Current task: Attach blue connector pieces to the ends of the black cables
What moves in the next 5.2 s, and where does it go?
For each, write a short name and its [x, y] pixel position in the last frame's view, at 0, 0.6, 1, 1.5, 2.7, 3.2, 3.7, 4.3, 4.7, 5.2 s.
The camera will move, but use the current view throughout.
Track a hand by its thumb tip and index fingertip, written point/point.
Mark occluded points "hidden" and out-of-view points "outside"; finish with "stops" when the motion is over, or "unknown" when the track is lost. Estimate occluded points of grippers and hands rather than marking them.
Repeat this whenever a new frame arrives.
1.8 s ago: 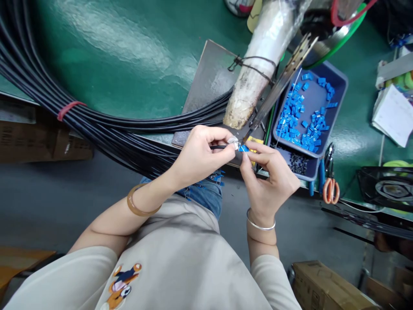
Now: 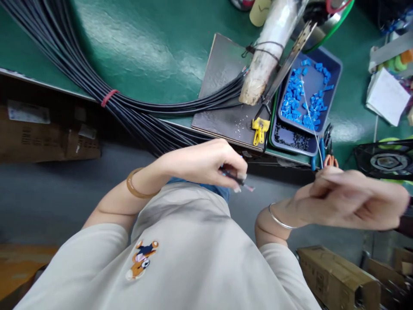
black cable: [232, 177] [226, 141] [226, 143] [226, 145] [231, 142] [230, 143] [236, 142] [236, 137] stops
thin silver solder wire: [311, 121] [308, 83] [305, 83] [297, 99] [277, 107] [295, 127] [303, 84] [274, 109] [277, 101] [299, 88]
left hand: [238, 188]/[236, 188] [233, 149]/[229, 145] [259, 139]/[258, 139] [237, 154]/[227, 150] [243, 148]/[233, 158] [239, 152]/[238, 148] [255, 146]/[250, 148] [253, 144]/[246, 142] [250, 148]/[244, 140] [245, 147]/[243, 144]
right hand: [356, 179]/[305, 174] [305, 140]/[302, 142] [297, 139]/[296, 139] [304, 135]/[300, 138] [242, 148]/[244, 138] [312, 146]/[297, 143] [295, 138]/[294, 139] [264, 141]/[257, 135] [263, 144]/[255, 138] [287, 133]/[284, 133]

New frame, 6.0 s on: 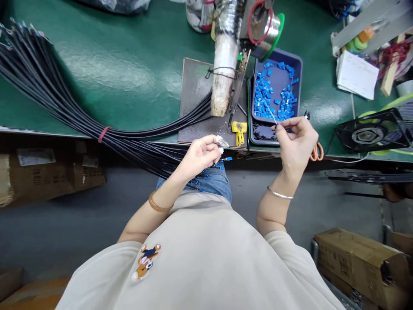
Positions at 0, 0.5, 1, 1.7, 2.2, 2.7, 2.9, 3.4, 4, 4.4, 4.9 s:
black cable: [217, 146] [214, 146] [215, 147] [215, 147] [214, 145] [213, 144] [214, 143] [214, 145] [212, 144] [221, 181] [205, 149]
thin silver solder wire: [268, 108] [243, 110] [244, 110] [242, 109] [243, 111] [244, 115] [243, 116] [244, 116] [243, 116] [274, 125] hidden
small black sleeve: [277, 125] [230, 142] [229, 144] [224, 149] hidden hidden hidden hidden hidden hidden hidden
left hand: [226, 151]/[224, 148] [229, 149]/[226, 146] [230, 149]/[225, 150] [228, 153]/[223, 144] [229, 148]/[223, 147] [225, 143]/[220, 146] [229, 142]/[221, 144] [226, 143]/[221, 148] [223, 144]/[218, 147] [226, 181]/[224, 189] [212, 146]/[210, 145]
right hand: [278, 127]/[278, 126] [233, 142]/[230, 140] [232, 143]/[228, 144] [225, 150]/[228, 150] [231, 144]/[231, 148] [228, 151]/[222, 141] [229, 152]/[222, 141] [232, 150]/[226, 141] [228, 151]/[223, 145] [266, 144]/[268, 144] [282, 101]/[275, 101]

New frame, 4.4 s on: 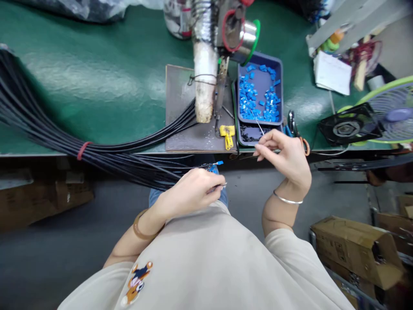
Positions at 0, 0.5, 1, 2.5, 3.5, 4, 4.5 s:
black cable: [213, 188] [194, 157] [196, 153] [205, 155] [204, 147] [204, 140] [204, 136]
blue connector piece: hidden hidden hidden [215, 147] [218, 143] [216, 137] [216, 133]
thin silver solder wire: [260, 127] hidden hidden [229, 115] [229, 115] [223, 143] [219, 138]
left hand: [218, 187]/[217, 195] [201, 153]/[199, 152] [207, 151]/[202, 151] [219, 156]/[213, 159] [215, 148]/[213, 151] [215, 141]/[212, 146] [215, 136]/[213, 140]
right hand: [254, 146]/[256, 146] [266, 102]/[260, 102] [261, 96]/[256, 96] [217, 153]/[219, 155] [227, 149]/[226, 151] [223, 147]/[223, 151] [222, 142]/[223, 146]

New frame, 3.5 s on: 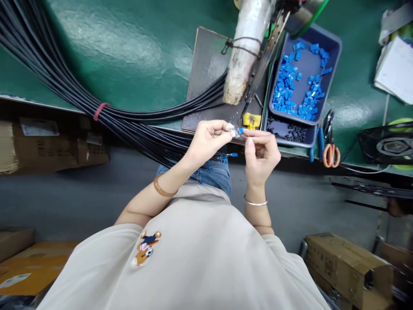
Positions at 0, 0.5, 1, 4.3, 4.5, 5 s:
black cable: [224, 133] [226, 125] [226, 120] [221, 134] [222, 135] [226, 128]
blue connector piece: [241, 131] [240, 124] [241, 119] [240, 135] [241, 134] [243, 128]
thin silver solder wire: [263, 99] [246, 133] [243, 126] hidden hidden [245, 136]
left hand: [236, 136]/[234, 139] [238, 128]/[233, 133] [239, 123]/[236, 127] [236, 139]/[230, 141] [237, 139]/[232, 141] [238, 131]/[234, 136]
right hand: [249, 140]/[247, 142] [245, 137]/[244, 141] [245, 131]/[245, 136] [268, 143]/[276, 126] [246, 147]/[248, 141] [245, 141]/[247, 141]

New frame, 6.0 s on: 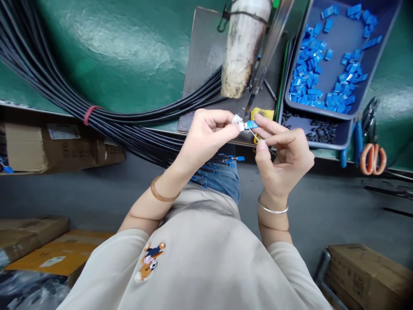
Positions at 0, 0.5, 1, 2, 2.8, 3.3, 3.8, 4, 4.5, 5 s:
black cable: [224, 126] [225, 118] [222, 119] [224, 135] [228, 138] [225, 138] [219, 133] [221, 133] [223, 137] [222, 133]
blue connector piece: [251, 125] [250, 116] [248, 116] [250, 132] [251, 138] [249, 141] [246, 131] [246, 132] [247, 132] [248, 127]
thin silver solder wire: [255, 135] [253, 127] [251, 132] [250, 123] [248, 125] [246, 127] hidden hidden hidden hidden
left hand: [250, 126]/[239, 139] [248, 119]/[246, 125] [244, 120]/[240, 128] [242, 135]/[238, 144] [239, 143]/[236, 145] [239, 144]/[236, 144] [238, 137]/[233, 139] [241, 137]/[237, 139] [243, 137]/[243, 141] [239, 132]/[235, 139]
right hand: [259, 142]/[260, 147] [258, 133]/[259, 138] [253, 137]/[256, 142] [257, 136]/[257, 134] unknown

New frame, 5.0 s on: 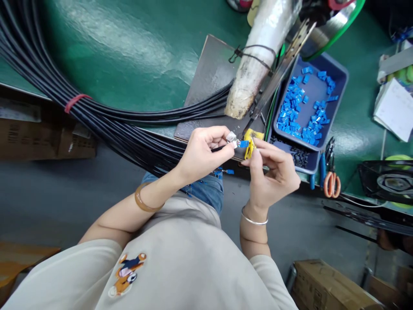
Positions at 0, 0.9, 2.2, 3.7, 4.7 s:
left hand: [235, 148]/[231, 153] [235, 146]/[235, 149] [237, 149]/[234, 150] [239, 140]/[234, 142] [239, 140]/[233, 142]
right hand: [251, 154]/[252, 152] [246, 151]/[247, 154] [253, 151]/[252, 152] [245, 149]/[246, 149] [245, 150]/[247, 152]

